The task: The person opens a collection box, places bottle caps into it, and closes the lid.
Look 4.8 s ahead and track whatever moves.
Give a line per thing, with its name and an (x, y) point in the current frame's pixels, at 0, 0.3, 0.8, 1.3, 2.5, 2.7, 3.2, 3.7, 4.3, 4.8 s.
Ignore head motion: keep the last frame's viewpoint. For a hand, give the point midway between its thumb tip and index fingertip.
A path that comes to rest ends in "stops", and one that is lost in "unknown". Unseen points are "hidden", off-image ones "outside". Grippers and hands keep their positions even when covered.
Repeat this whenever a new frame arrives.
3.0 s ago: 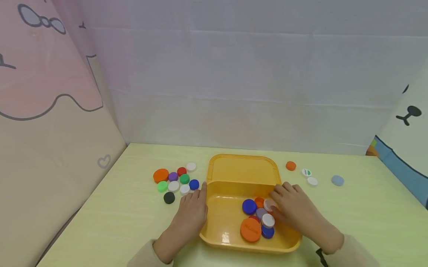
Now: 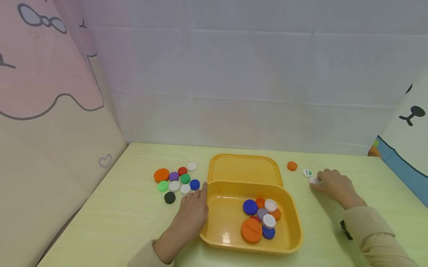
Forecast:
white bottle cap: (314, 180) (314, 180) (308, 179) (295, 184) (273, 220) (273, 222) (274, 225) (280, 226) stops
right hand: (316, 185) (316, 183) (309, 185) (297, 190) (272, 223) (273, 226) (275, 228) (276, 222) (285, 195) (297, 179)

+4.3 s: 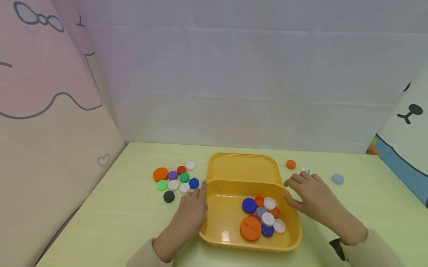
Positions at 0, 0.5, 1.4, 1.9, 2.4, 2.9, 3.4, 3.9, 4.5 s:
white cap with green logo: (306, 171) (307, 171) (308, 171) (307, 172) (307, 172) (307, 171) (297, 172) (276, 185) (259, 205)
right hand: (284, 194) (296, 178) (306, 171) (307, 174) (308, 174) (306, 173) (297, 177) (278, 190) (260, 209)

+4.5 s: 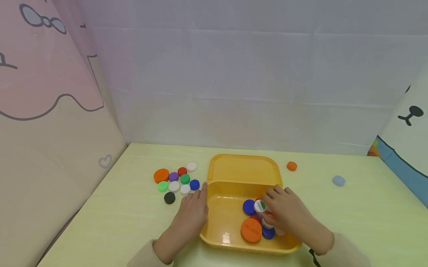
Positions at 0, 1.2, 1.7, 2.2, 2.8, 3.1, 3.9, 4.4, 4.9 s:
right hand: (261, 210) (270, 196) (283, 177) (292, 169) (297, 168) (296, 169) (293, 169) (295, 170) (296, 171)

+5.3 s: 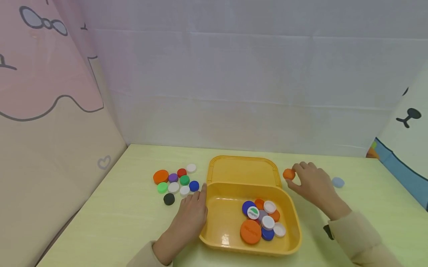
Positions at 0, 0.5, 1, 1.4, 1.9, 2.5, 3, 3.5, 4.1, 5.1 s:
small orange bottle cap: (289, 174) (280, 188) (264, 215) (258, 229) (258, 231) (256, 232) stops
right hand: (291, 178) (282, 193) (265, 217) (255, 229) (256, 234) (258, 234) (270, 216) (292, 193) (321, 184) (339, 184)

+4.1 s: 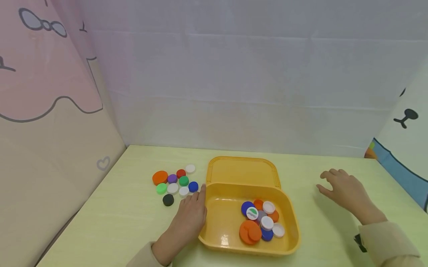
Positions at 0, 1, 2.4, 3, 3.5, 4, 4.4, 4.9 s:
translucent pale blue cap: hidden (337, 183) (321, 182) (298, 184) (275, 197) (264, 217) (267, 228) (269, 240)
right hand: (319, 184) (338, 184) (322, 185) (301, 188) (277, 201) (266, 220) (267, 231) (268, 232)

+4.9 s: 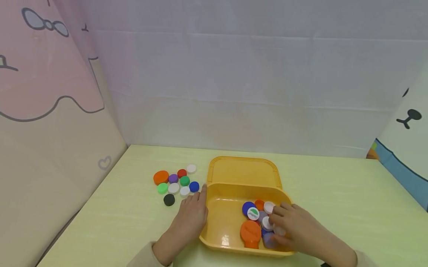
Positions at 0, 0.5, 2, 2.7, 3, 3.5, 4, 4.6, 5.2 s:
black bottle cap: (169, 200) (169, 200) (169, 200) (170, 200) (171, 198) (183, 188) (210, 191) (229, 213) (233, 220)
left hand: (206, 195) (206, 195) (165, 206) (168, 203) (169, 200) (181, 191) (208, 194) (228, 214) (233, 222)
right hand: (269, 232) (275, 203) (284, 201) stops

